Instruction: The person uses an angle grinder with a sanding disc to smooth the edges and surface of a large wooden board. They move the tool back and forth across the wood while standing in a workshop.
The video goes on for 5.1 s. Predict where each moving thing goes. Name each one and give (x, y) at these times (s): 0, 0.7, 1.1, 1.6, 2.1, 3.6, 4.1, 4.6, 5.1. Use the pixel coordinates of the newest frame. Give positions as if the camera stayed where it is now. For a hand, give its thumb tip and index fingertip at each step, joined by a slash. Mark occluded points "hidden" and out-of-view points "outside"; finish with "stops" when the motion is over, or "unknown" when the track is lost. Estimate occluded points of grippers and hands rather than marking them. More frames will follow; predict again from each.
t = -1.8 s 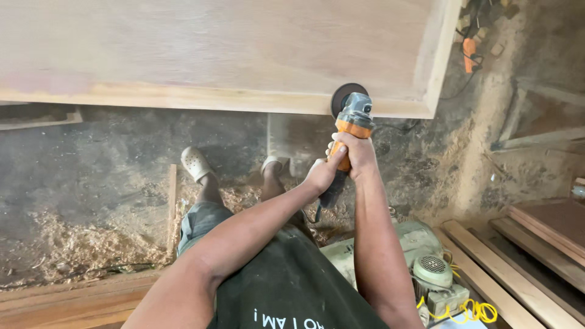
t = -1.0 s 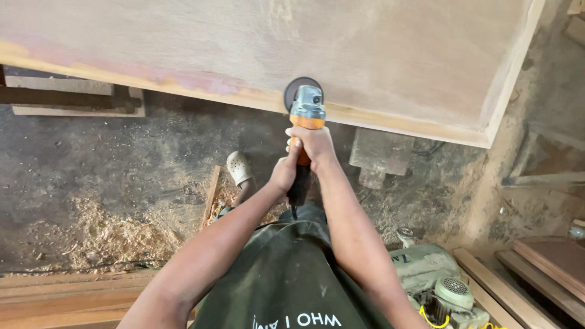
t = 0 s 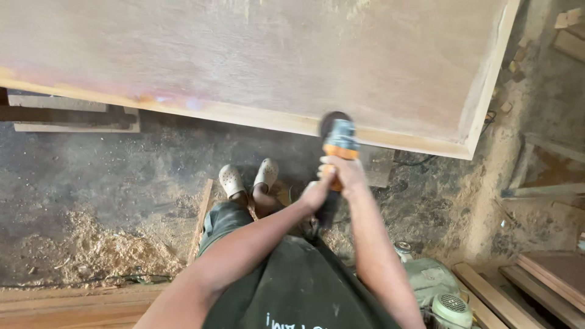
orange and gray angle grinder: (340, 154) (325, 142) (280, 129) (217, 120) (242, 142) (322, 139) (280, 127) (193, 129) (285, 149)
left hand: (329, 172)/(333, 190) (317, 158)/(323, 180) (274, 148)/(285, 170) (211, 140)/(235, 160) (238, 165)/(260, 168) (315, 155)/(320, 179) (275, 145)/(287, 170) (194, 151)/(223, 155) (275, 167)/(287, 188)
right hand: (325, 161)/(324, 154) (309, 145)/(311, 142) (262, 134)/(264, 132) (192, 128)/(198, 123) (224, 152)/(227, 148) (305, 143)/(307, 140) (262, 134)/(265, 130) (172, 138)/(178, 130) (263, 154)/(267, 152)

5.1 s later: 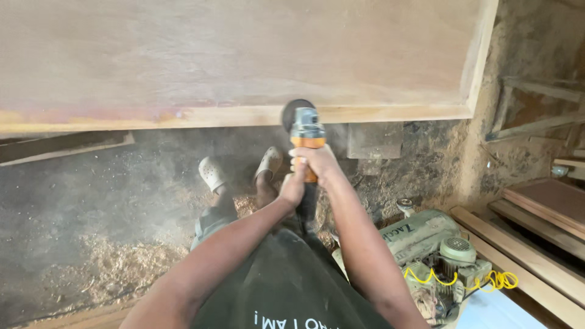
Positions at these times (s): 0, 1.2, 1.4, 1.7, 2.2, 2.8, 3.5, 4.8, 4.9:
orange and gray angle grinder: (308, 143) (383, 140) (359, 142) (318, 142) (245, 141) (111, 150) (286, 145) (99, 134) (82, 136)
left hand: (300, 162)/(312, 178) (378, 157)/(373, 174) (352, 158)/(352, 176) (312, 160)/(316, 175) (238, 160)/(254, 168) (108, 171)/(151, 175) (280, 164)/(288, 183) (98, 157)/(136, 174) (82, 160)/(125, 176)
right hand: (292, 153)/(294, 149) (372, 146)/(370, 140) (346, 148)/(345, 139) (302, 150)/(302, 141) (223, 151)/(226, 143) (87, 168)/(96, 161) (266, 153)/(267, 148) (67, 148)/(77, 140) (46, 151)/(57, 143)

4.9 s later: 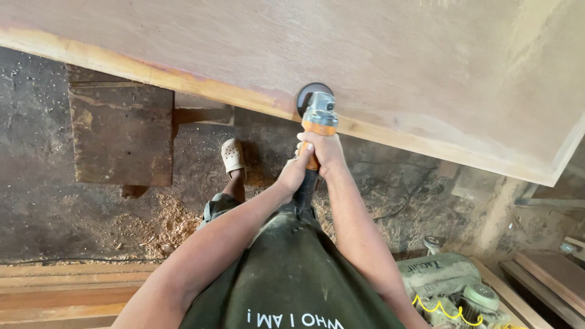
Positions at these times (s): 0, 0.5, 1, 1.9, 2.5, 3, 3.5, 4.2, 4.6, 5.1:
orange and gray angle grinder: (318, 130) (247, 115) (338, 145) (361, 161) (352, 157) (344, 152) (459, 176) (451, 160) (426, 154) (366, 146)
left hand: (310, 147)/(319, 165) (244, 139)/(266, 148) (323, 160)/(325, 173) (347, 172)/(346, 189) (334, 171)/(337, 186) (334, 171)/(341, 170) (448, 187)/(434, 203) (441, 173)/(432, 191) (414, 168)/(412, 186) (356, 165)/(363, 164)
right hand: (301, 136)/(304, 131) (237, 132)/(239, 126) (320, 149)/(322, 145) (345, 163)/(345, 159) (337, 159)/(336, 157) (341, 166)/(340, 159) (453, 180)/(451, 176) (444, 165)/(442, 161) (418, 159)/(418, 156) (367, 159)/(365, 153)

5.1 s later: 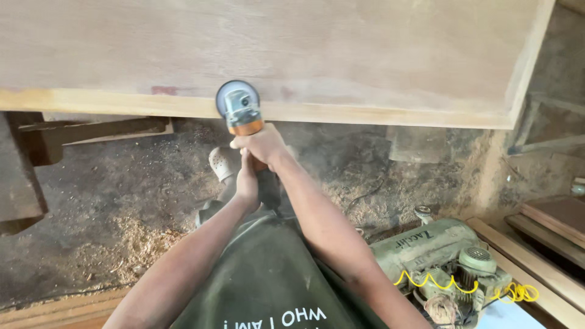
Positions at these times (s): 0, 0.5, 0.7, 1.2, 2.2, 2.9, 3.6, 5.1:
orange and gray angle grinder: (247, 129) (318, 144) (355, 143) (426, 143) (334, 136) (206, 129) (379, 144) (386, 144)
left hand: (245, 152)/(264, 150) (313, 163)/(327, 164) (346, 161)/(359, 174) (419, 156)/(410, 176) (328, 153)/(331, 170) (198, 149)/(227, 156) (369, 159)/(370, 178) (378, 158)/(379, 175)
right hand: (237, 144)/(238, 138) (311, 156)/(311, 152) (348, 153)/(348, 150) (414, 145)/(410, 142) (319, 143)/(320, 138) (189, 143)/(194, 136) (367, 151)/(366, 147) (377, 152)/(377, 149)

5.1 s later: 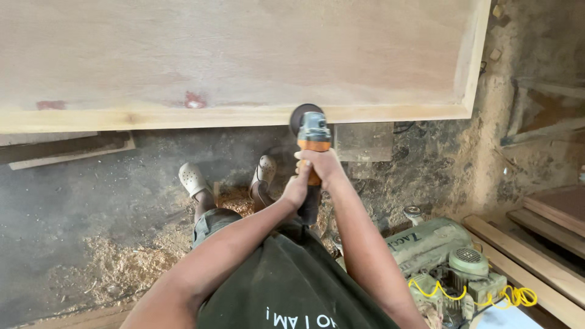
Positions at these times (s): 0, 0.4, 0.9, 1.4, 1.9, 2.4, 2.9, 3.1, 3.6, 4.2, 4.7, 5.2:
orange and gray angle grinder: (314, 146) (339, 137) (281, 128) (206, 144) (327, 140) (386, 134) (324, 137) (299, 140) (194, 146) (377, 141) (341, 127) (250, 130)
left hand: (307, 162)/(317, 180) (333, 152)/(336, 174) (276, 146)/(290, 169) (210, 164)/(238, 164) (322, 158)/(336, 174) (381, 151)/(379, 170) (321, 155)/(328, 172) (296, 160)/(306, 176) (196, 167)/(223, 175) (369, 156)/(368, 176) (336, 144)/(340, 165) (246, 151)/(271, 161)
right hand: (298, 155)/(300, 152) (325, 141)/(326, 138) (263, 137)/(266, 134) (198, 160)/(202, 154) (314, 150)/(315, 144) (373, 140)/(371, 134) (308, 146)/(309, 136) (282, 151)/(284, 142) (177, 163)/(181, 155) (359, 146)/(359, 140) (325, 135)/(326, 131) (236, 147)/(238, 139)

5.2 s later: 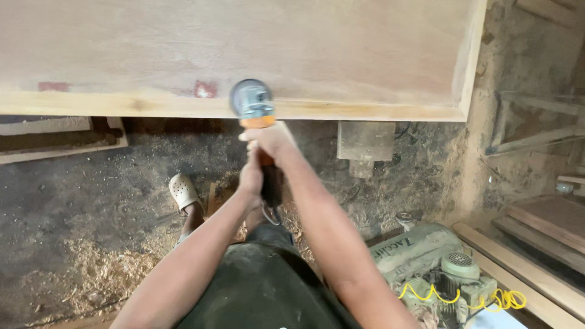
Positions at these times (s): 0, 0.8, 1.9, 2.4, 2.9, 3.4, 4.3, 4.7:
orange and gray angle grinder: (258, 123) (311, 135) (261, 140) (312, 141) (297, 129) (289, 121) (373, 128) (353, 126)
left hand: (253, 145)/(275, 157) (306, 154)/(319, 170) (258, 158)/(279, 164) (306, 159)/(311, 179) (282, 147)/(290, 159) (290, 143)/(296, 149) (367, 144)/(363, 164) (347, 142)/(346, 166)
right hand: (244, 139)/(245, 131) (300, 145)/(301, 140) (252, 152)/(254, 148) (299, 149)/(301, 146) (260, 138)/(260, 133) (278, 139)/(277, 133) (361, 133)/(360, 132) (340, 131)/(340, 128)

